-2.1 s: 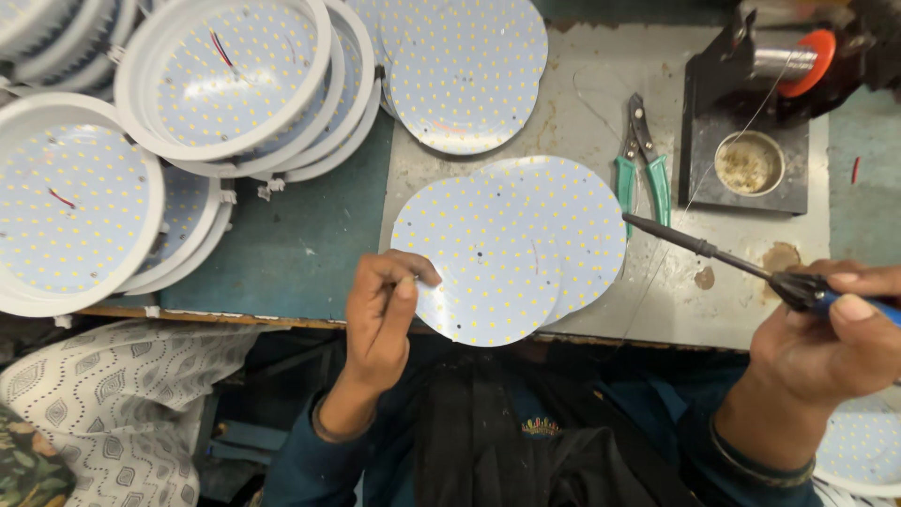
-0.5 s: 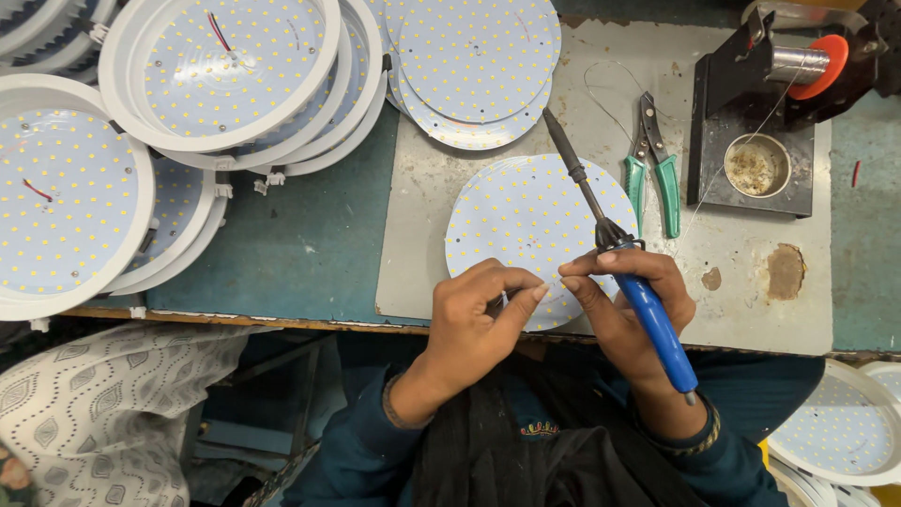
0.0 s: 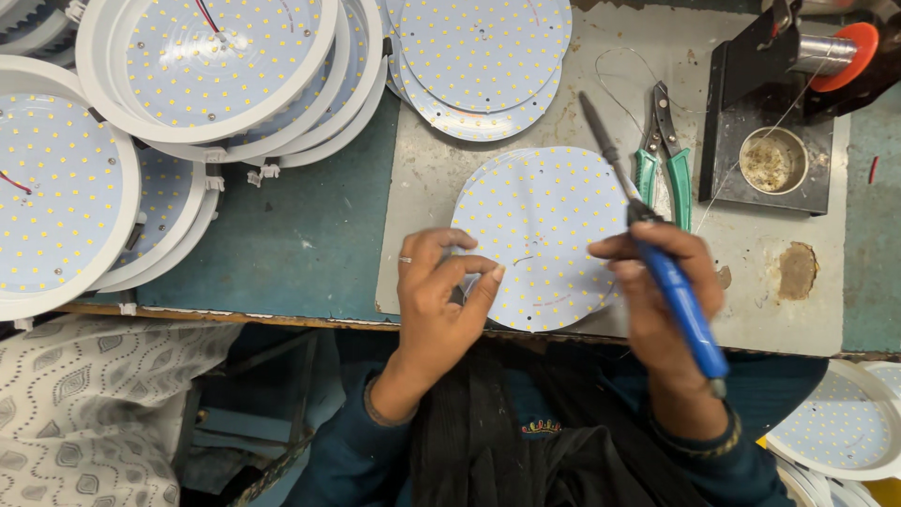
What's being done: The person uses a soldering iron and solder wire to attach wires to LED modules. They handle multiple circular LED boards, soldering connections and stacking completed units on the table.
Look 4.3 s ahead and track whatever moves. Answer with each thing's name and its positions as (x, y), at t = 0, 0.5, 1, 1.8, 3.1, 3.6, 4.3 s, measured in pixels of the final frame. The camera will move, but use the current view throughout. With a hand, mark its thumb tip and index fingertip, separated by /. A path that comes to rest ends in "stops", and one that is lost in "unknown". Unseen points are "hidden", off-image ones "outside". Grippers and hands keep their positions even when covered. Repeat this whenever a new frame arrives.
blue soldering iron: (648, 237) (729, 286) (704, 291) (713, 287) (799, 268) (796, 270) (745, 278)
piece of solder wire: (515, 263) (519, 258) (512, 265) (524, 259) hidden (404, 78) (547, 241)
round LED board: (542, 239) (542, 239) (542, 239) (542, 239) (502, 196) (477, 47) (477, 47)
left hand: (498, 273)/(490, 271) (507, 280)/(496, 280) (506, 279)/(496, 279) (518, 271)/(507, 276) (433, 275)/(433, 266) (471, 118)/(461, 119) (535, 252)/(529, 252)
right hand: (617, 264)/(643, 229) (754, 280)/(731, 279) (686, 276)/(681, 278) (708, 273)/(700, 273) (865, 284)/(831, 286) (857, 281)/(825, 283) (741, 261)/(724, 263)

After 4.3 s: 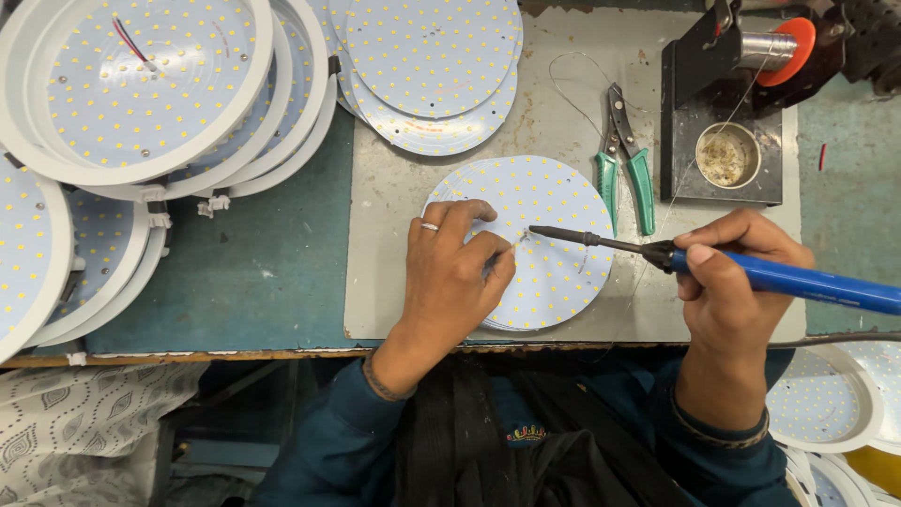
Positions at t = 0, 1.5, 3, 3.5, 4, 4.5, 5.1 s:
blue soldering iron: (711, 266) (703, 271) (701, 271) (702, 274) (705, 279) (719, 268) (756, 259)
piece of solder wire: (518, 241) (517, 254) (516, 256) (518, 253) (488, 302) (457, 353) (493, 285)
round LED board: (524, 242) (524, 242) (524, 242) (524, 242) (524, 242) (518, 292) (404, 3)
left hand: (506, 252)/(501, 253) (511, 267)/(505, 263) (512, 264)/(505, 266) (515, 264)/(507, 261) (500, 326)/(495, 323) (435, 355)/(439, 355) (459, 139)/(452, 136)
right hand: (707, 250)/(691, 252) (683, 262)/(678, 261) (690, 260)/(677, 261) (676, 270)/(668, 266) (710, 269)/(698, 261) (762, 262)/(741, 263) (801, 263)/(777, 263)

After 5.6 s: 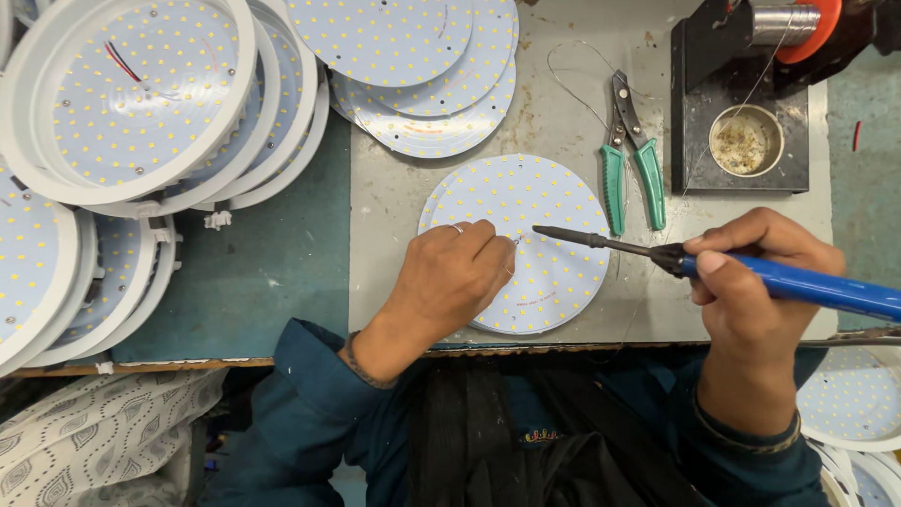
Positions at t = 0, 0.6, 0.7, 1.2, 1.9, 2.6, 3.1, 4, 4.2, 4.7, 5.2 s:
blue soldering iron: (711, 265) (703, 266) (703, 265) (701, 220) (709, 255) (689, 284) (608, 324) (632, 297) (710, 290) (720, 276) (720, 275)
piece of solder wire: (518, 239) (517, 242) (517, 241) (517, 245) (491, 262) (488, 260) (573, 362) (513, 354) (474, 316) (465, 296) (482, 274)
left hand: (508, 257)/(499, 258) (510, 258)/(502, 256) (510, 258)/(504, 255) (511, 256)/(498, 259) (478, 275)/(473, 275) (473, 270)/(466, 266) (555, 365)/(556, 369) (484, 354)/(472, 350) (457, 336)/(448, 332) (447, 316)/(436, 310) (476, 295)/(462, 295)
right hand: (716, 254)/(701, 257) (694, 256)/(684, 255) (693, 254)/(681, 255) (707, 200)/(689, 212) (720, 242)/(703, 250) (649, 279)/(650, 269) (581, 375)/(597, 350) (611, 327)/(620, 290) (737, 333)/(705, 256) (723, 269)/(709, 265) (729, 269)/(716, 262)

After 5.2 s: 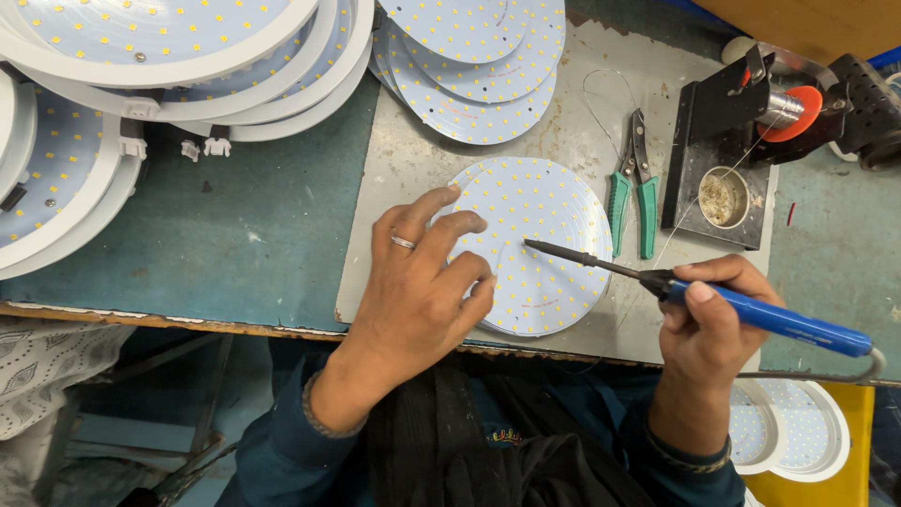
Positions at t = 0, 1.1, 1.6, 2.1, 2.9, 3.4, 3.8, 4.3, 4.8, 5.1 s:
blue soldering iron: (693, 294) (715, 299) (731, 305) (730, 290) (677, 289) (674, 287) (676, 291) (665, 294) (684, 287) (701, 291)
piece of solder wire: (501, 258) hidden (467, 372) (484, 328) (508, 263) (509, 258) (502, 261) (496, 261) (467, 311) (446, 348)
round LED board: (527, 246) (527, 246) (519, 279) outside (477, 21) stops
round LED board: hidden hidden (524, 245) (524, 245) (524, 245) (524, 245) (524, 245) (524, 245) (514, 246) (508, 271)
left hand: (489, 279)/(477, 276) (502, 326)/(492, 313) (449, 368)/(444, 368) (407, 37)/(407, 39) (492, 274)/(486, 273) (495, 266)/(490, 265) (485, 269)/(480, 268) (487, 265)/(481, 263) (464, 339)/(457, 336) (435, 345)/(432, 342)
right hand: (705, 290)/(688, 283) (737, 298)/(711, 293) (775, 309)/(746, 313) (765, 299)/(740, 296) (677, 281)/(661, 278) (672, 279)/(657, 274) (686, 288)/(667, 283) (653, 288)/(639, 281) (714, 289)/(694, 286) (747, 297)/(730, 290)

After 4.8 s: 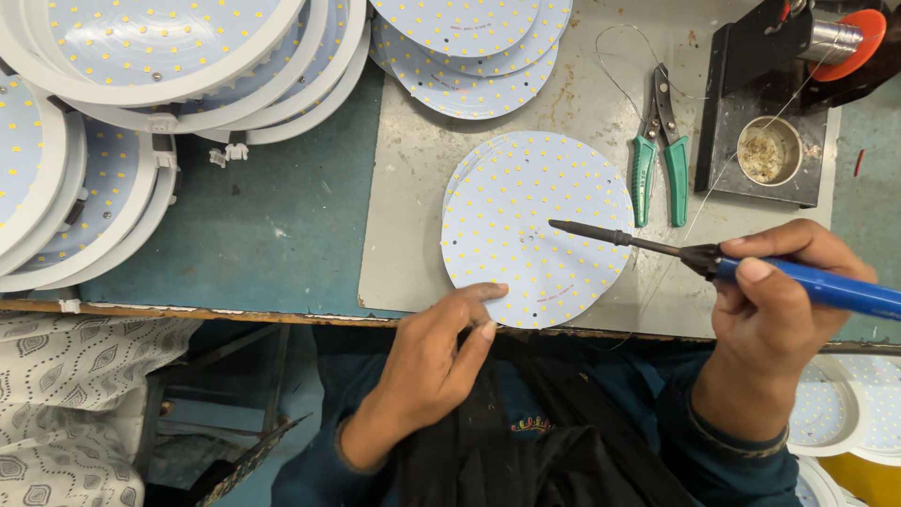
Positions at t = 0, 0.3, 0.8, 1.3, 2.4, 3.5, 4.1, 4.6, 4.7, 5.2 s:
blue soldering iron: (732, 266) (757, 270) (786, 262) (744, 258) (725, 260) (711, 271) (713, 273) (737, 279) (740, 281) (791, 284)
piece of solder wire: (482, 300) (459, 337) (509, 276) (553, 222) (554, 220) (547, 231) hidden hidden hidden hidden
round LED board: (535, 231) (517, 258) outside outside stops
round LED board: hidden (543, 221) (543, 221) (543, 221) (543, 221) (543, 221) (543, 221) (538, 227) (539, 228) (522, 226)
left hand: (486, 327)/(480, 325) (446, 333)/(445, 331) outside (543, 226)/(540, 220) (545, 226)/(544, 220) (527, 254)/(542, 231) (492, 250)/(502, 232) (547, 353)/(547, 307) (534, 338)/(534, 313) (488, 328)/(518, 318)
right hand: (768, 267)/(746, 265) (815, 275)/(795, 268) (842, 267)/(809, 266) (771, 256)/(746, 252) (708, 250)/(697, 245) (702, 265)/(691, 258) (701, 267)/(690, 260) (764, 282)/(744, 274) (774, 287)/(756, 282) (836, 315)/(808, 301)

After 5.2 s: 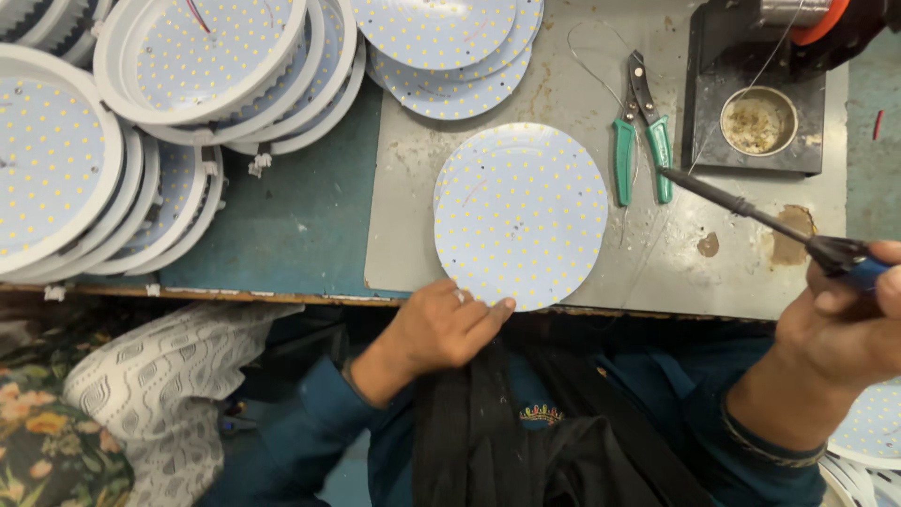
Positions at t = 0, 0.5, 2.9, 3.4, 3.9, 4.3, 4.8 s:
blue soldering iron: (838, 259) outside hidden hidden hidden outside outside
round LED board: (520, 220) (536, 150) hidden hidden hidden hidden hidden
stack of round LED boards: (449, 46) (449, 46) outside outside outside outside outside
left hand: (484, 313)/(509, 302) (500, 190)/(515, 179) unknown
right hand: (897, 290)/(861, 277) outside outside outside (484, 16)/outside (510, 4)/outside outside

